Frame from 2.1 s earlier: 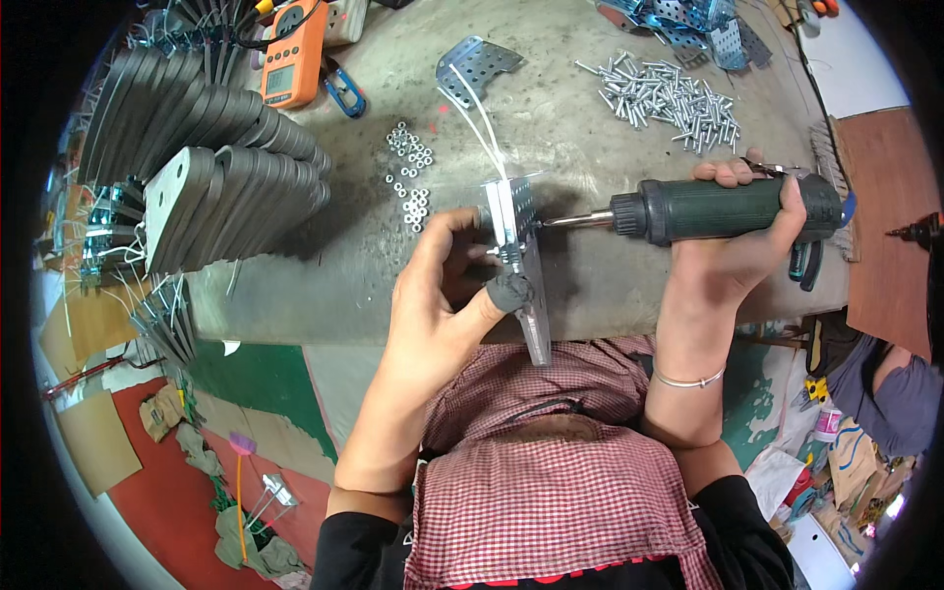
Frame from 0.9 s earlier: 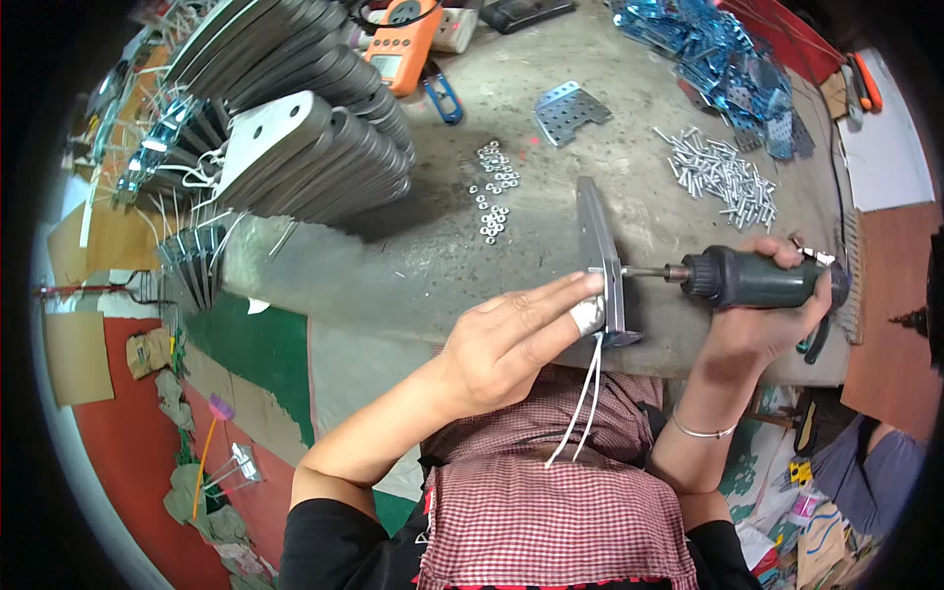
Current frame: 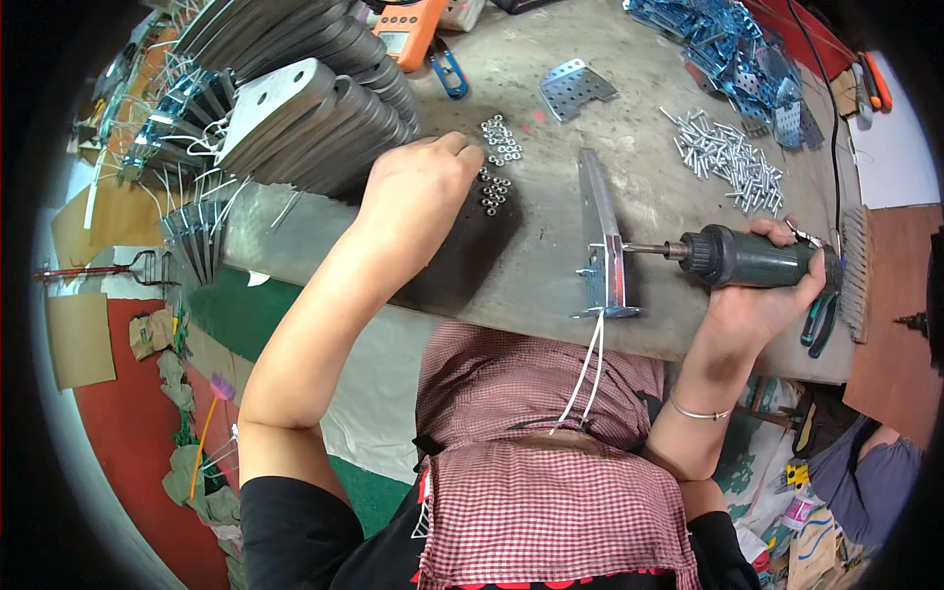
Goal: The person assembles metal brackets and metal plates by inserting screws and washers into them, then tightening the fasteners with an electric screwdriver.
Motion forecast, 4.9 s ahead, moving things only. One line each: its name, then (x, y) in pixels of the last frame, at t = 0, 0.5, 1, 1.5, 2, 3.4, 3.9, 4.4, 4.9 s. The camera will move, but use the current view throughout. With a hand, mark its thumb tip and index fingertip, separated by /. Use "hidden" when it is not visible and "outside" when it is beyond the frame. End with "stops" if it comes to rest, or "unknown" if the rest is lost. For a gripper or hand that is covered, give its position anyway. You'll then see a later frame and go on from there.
dark green electric screwdriver: (745, 260) (741, 257) (738, 257) (749, 261) (848, 221) hidden (835, 224) stops
grey triangular metal plate with brackets and white wires: (605, 243) (599, 239) (593, 241) (567, 248) (594, 241) (190, 252) (170, 246) stops
grey triangular metal plate with white wires: (268, 106) (268, 106) (268, 106) (268, 106) (268, 106) (268, 106) (298, 81) (577, 257) (593, 302)
perforated blue metal bracket: hidden hidden hidden hidden hidden (698, 172) (595, 295) (590, 380) (616, 267)
small silver nut: (481, 159) (583, 241) (581, 248) hidden hidden hidden hidden hidden hidden
left hand: (451, 180)/(461, 170) (558, 262)/(561, 229) (561, 262)/(561, 231) (547, 255)/(538, 253) (553, 241)/(599, 228) (198, 257)/(160, 235) (272, 155)/(274, 63) (525, 279)/(544, 235) (608, 272)/(599, 227)
right hand: (818, 250)/(792, 232) (815, 246)/(790, 229) (812, 247)/(784, 228) (815, 256)/(785, 236) (845, 235)/(853, 221) (715, 144)/(720, 139) (618, 279)/(616, 249) (630, 375)/(625, 351) (688, 283)/(695, 243)

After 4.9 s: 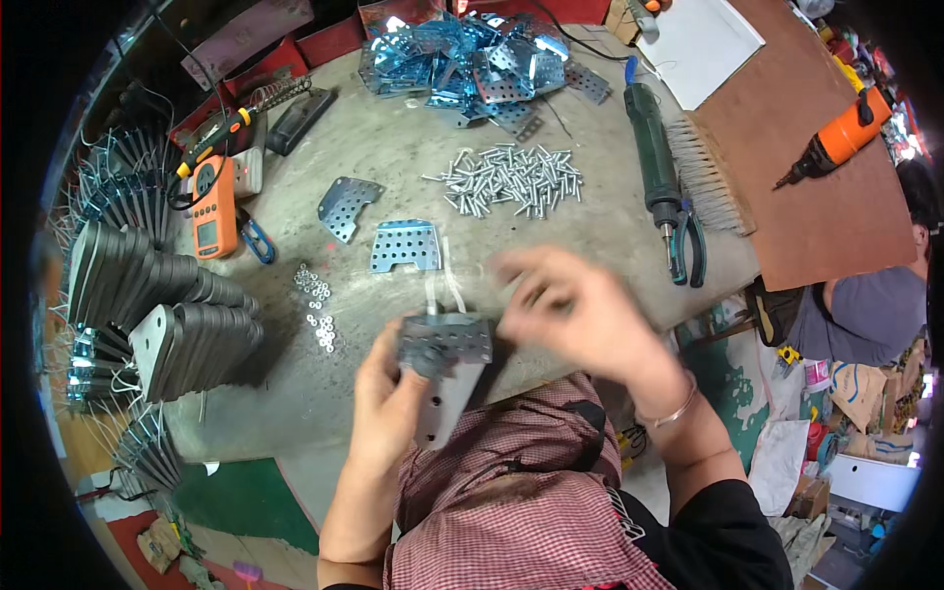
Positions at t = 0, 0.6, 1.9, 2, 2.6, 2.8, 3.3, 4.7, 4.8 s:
grey triangular metal plate with white wires: (443, 381) (440, 360) (477, 384) (475, 383) (502, 324) (482, 329) (441, 353) (427, 370) (430, 367)
perforated blue metal bracket: (447, 342) (420, 311) (459, 341) (456, 337) (512, 274) (487, 271) (446, 296) (417, 327) (419, 322)
perforated blue metal bracket: (406, 246) (406, 246) (406, 246) (406, 246) (411, 253) (400, 313) (368, 297) (405, 331) (407, 325)
small silver screw: hidden hidden (434, 342) (435, 340) (449, 313) (453, 305) (416, 330) hidden hidden
left hand: (435, 355)/(421, 314) (418, 348)/(402, 300) (452, 372)/(429, 305) (454, 373)/(432, 306) (377, 243)/(385, 223) (369, 311)/(364, 286) (343, 306)/(336, 284) (435, 380)/(392, 343) (438, 378)/(394, 342)
right hand: (509, 324)/(500, 284) (567, 191)/(577, 191) (448, 351)/(436, 325) (450, 354)/(440, 322) (497, 358)/(526, 278) (474, 361)/(500, 277) (441, 383)/(459, 297) (649, 164)/(678, 124) (652, 153)/(663, 127)

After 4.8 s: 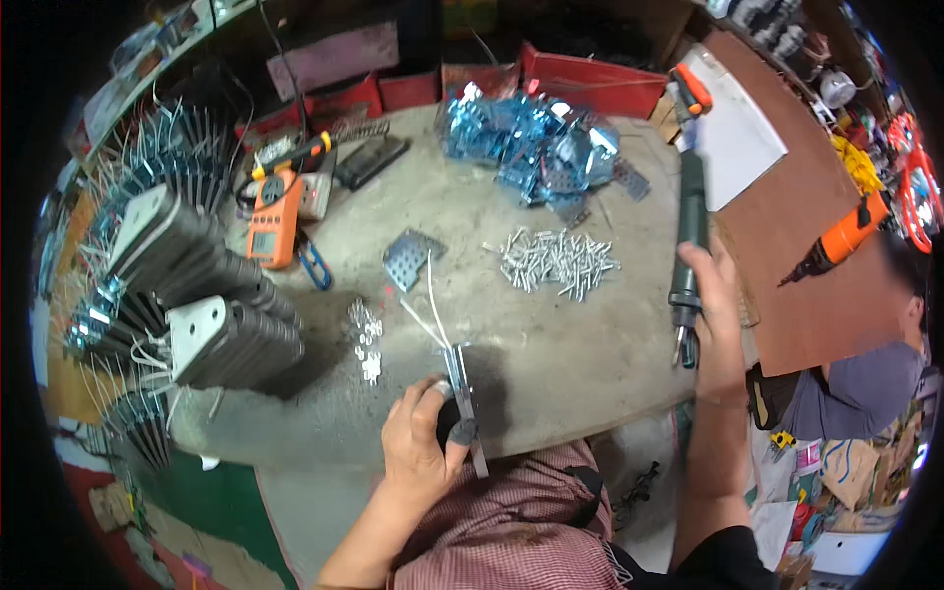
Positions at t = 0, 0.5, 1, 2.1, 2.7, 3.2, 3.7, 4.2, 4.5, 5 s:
dark green electric screwdriver: (690, 236) (582, 350) (574, 352) (565, 357) (559, 362) (556, 361) (547, 357) (548, 373) (547, 378) (543, 368)
grey triangular metal plate with white wires: (466, 410) (463, 409) (457, 410) (458, 406) (460, 408) (459, 408) (449, 406) (484, 379) (482, 377) (453, 395)
perforated blue metal bracket: (462, 369) (468, 359) (471, 357) (471, 356) (466, 361) (457, 365) (452, 361) (515, 406) (515, 401) (488, 419)
perforated blue metal bracket: (450, 370) (450, 364) (441, 365) (443, 364) (446, 366) (443, 368) (428, 365) (488, 418) (488, 415) (468, 427)
small silver nut: hidden hidden hidden (454, 385) hidden hidden hidden (485, 407) (485, 404) hidden
small silver nut: hidden hidden hidden hidden hidden hidden hidden hidden (374, 373) (459, 403)
left hand: (468, 421)/(439, 383) (479, 418)/(444, 376) (461, 414)/(432, 371) (440, 397)/(434, 378) (441, 403)/(441, 391) (457, 413)/(428, 378) (463, 434)/(423, 373) (377, 406)/(379, 364) (351, 398)/(357, 376) (443, 421)/(434, 401)
right hand: (680, 247)/(691, 221) (676, 294)/(645, 287) (669, 296)/(638, 288) (670, 298)/(645, 297) (674, 306)/(643, 302) (669, 309)/(635, 298) (668, 303)/(634, 295) (670, 303)/(635, 292) (667, 303)/(633, 290) (663, 298)/(631, 295)

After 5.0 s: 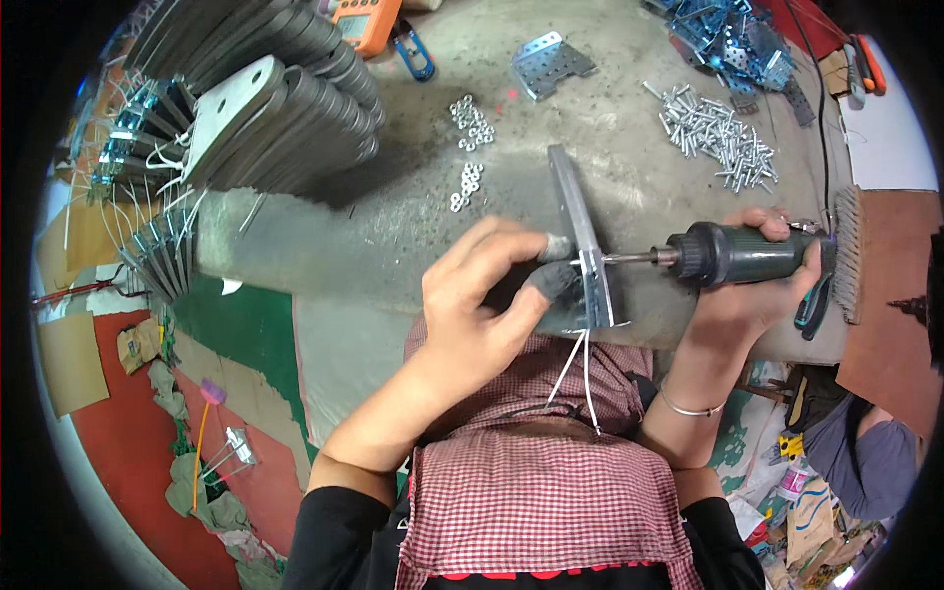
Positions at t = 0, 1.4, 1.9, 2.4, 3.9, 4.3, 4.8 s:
dark green electric screwdriver: (737, 254) (843, 207) (832, 218) stops
grey triangular metal plate with white wires: (584, 248) (553, 223) (140, 291) (144, 297) (127, 278) stops
grey triangular metal plate with white wires: (230, 109) (230, 109) (230, 109) (230, 109) (621, 269) (589, 300) (589, 298)
perforated blue metal bracket: (605, 295) (595, 227) hidden hidden hidden hidden hidden
perforated blue metal bracket: hidden hidden hidden hidden (640, 292) (615, 250) (614, 248)
left hand: (544, 280)/(543, 250) (525, 260)/(524, 175) (181, 324)/(142, 245) (162, 281)/(123, 278) (581, 311)/(621, 244) (582, 250)/(590, 224) (579, 243)/(584, 205)
right hand: (812, 241)/(784, 219) (838, 229)/(854, 207) (827, 141)/(824, 111) (853, 132)/(849, 117) (664, 320)/(667, 296) (743, 211)/(749, 187) (732, 199)/(745, 186)

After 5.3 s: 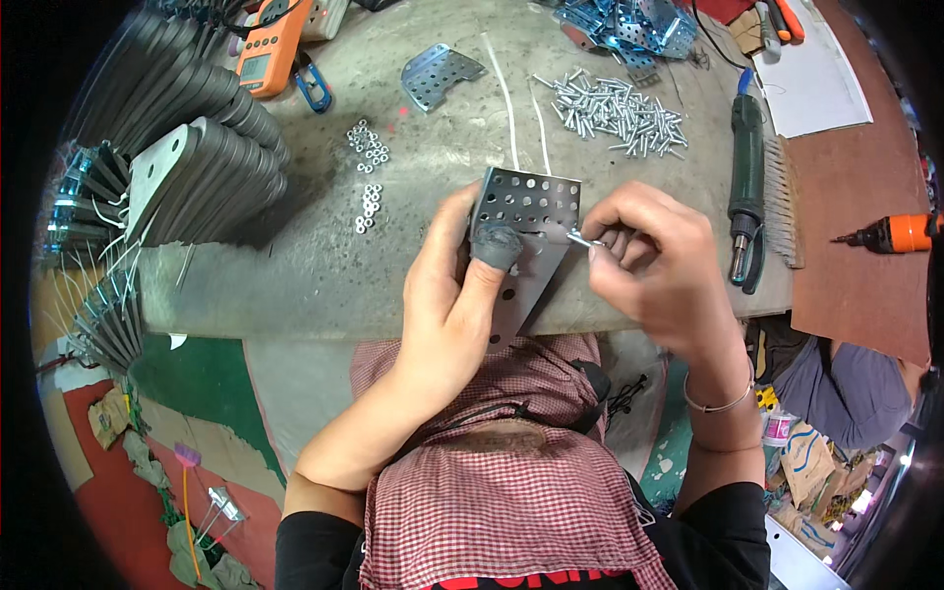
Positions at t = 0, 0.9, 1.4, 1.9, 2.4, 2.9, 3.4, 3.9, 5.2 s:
dark green electric screwdriver: (746, 170) (746, 170) (746, 170) (746, 170) (746, 170) (746, 170) (732, 209) (655, 217) (651, 212)
grey triangular metal plate with white wires: (516, 273) (544, 290) (559, 275) (515, 260) (491, 264) (486, 279) (490, 268) (483, 271) (501, 266)
perforated blue metal bracket: (438, 75) (438, 75) (445, 76) (468, 202) (482, 203) (471, 232) (475, 214) (467, 211) (484, 205)
perforated blue metal bracket: (528, 206) (555, 196) (579, 222) (529, 189) (511, 199) (490, 225) (493, 205) (485, 208) (508, 202)
small silver screw: (581, 239) (523, 229) hidden hidden hidden hidden hidden hidden hidden
left hand: (502, 239)/(493, 192) (531, 289)/(518, 208) (420, 82)/(442, 29) (436, 200)/(435, 169) (450, 210)/(435, 173) (482, 300)/(459, 248) (488, 284)/(466, 223) (492, 286)/(460, 226) (398, 272)/(400, 235)
right hand: (604, 253)/(607, 237) (541, 248)/(546, 224) (532, 308)/(596, 222) (493, 288)/(545, 195) (474, 298)/(522, 203) (725, 199)/(754, 163) (786, 169)/(743, 129) (740, 194)/(709, 176) (730, 188)/(698, 174)

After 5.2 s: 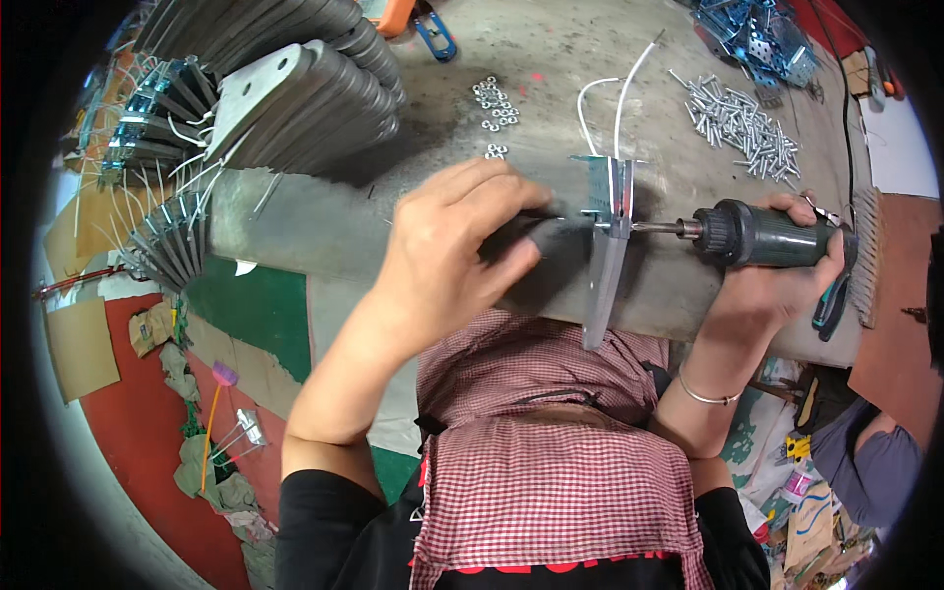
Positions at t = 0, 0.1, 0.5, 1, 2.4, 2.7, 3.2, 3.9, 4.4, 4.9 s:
dark green electric screwdriver: (760, 236) (759, 239) (761, 241) (760, 249) (784, 251) (764, 255) (759, 252) (775, 241) (765, 220) (756, 234)
grey triangular metal plate with white wires: (608, 254) (609, 256) (612, 257) (604, 260) (631, 247) (618, 233) (612, 231) (631, 219) (605, 209) (600, 221)
perforated blue metal bracket: (599, 189) (598, 188) (600, 192) (597, 198) (622, 291) (610, 280) (605, 278) (622, 268) (611, 253) (607, 266)
perforated blue metal bracket: (625, 192) (625, 191) (627, 195) (614, 199) (653, 294) (636, 279) (626, 277) (654, 263) (641, 242) (631, 260)
small silver nut: hidden (595, 226) (597, 230) hidden hidden (600, 265) (598, 264) (608, 255) (593, 242) (593, 259)
left hand: (512, 239)/(523, 202) (565, 247)/(560, 214) (574, 246)/(575, 214) (564, 250)/(567, 234) (570, 314)/(618, 269) (492, 262)/(520, 210) (476, 249)/(497, 215) (527, 289)/(551, 265) (567, 331)/(569, 328) (564, 353)/(576, 339)
right hand: (834, 232)/(808, 210) (834, 232)/(810, 210) (838, 236)/(813, 213) (840, 246)/(816, 223) (853, 245)/(828, 214) (835, 247)/(809, 218) (832, 243)/(807, 216) (835, 243)/(813, 218) (831, 228)/(808, 210) (834, 232)/(807, 214)

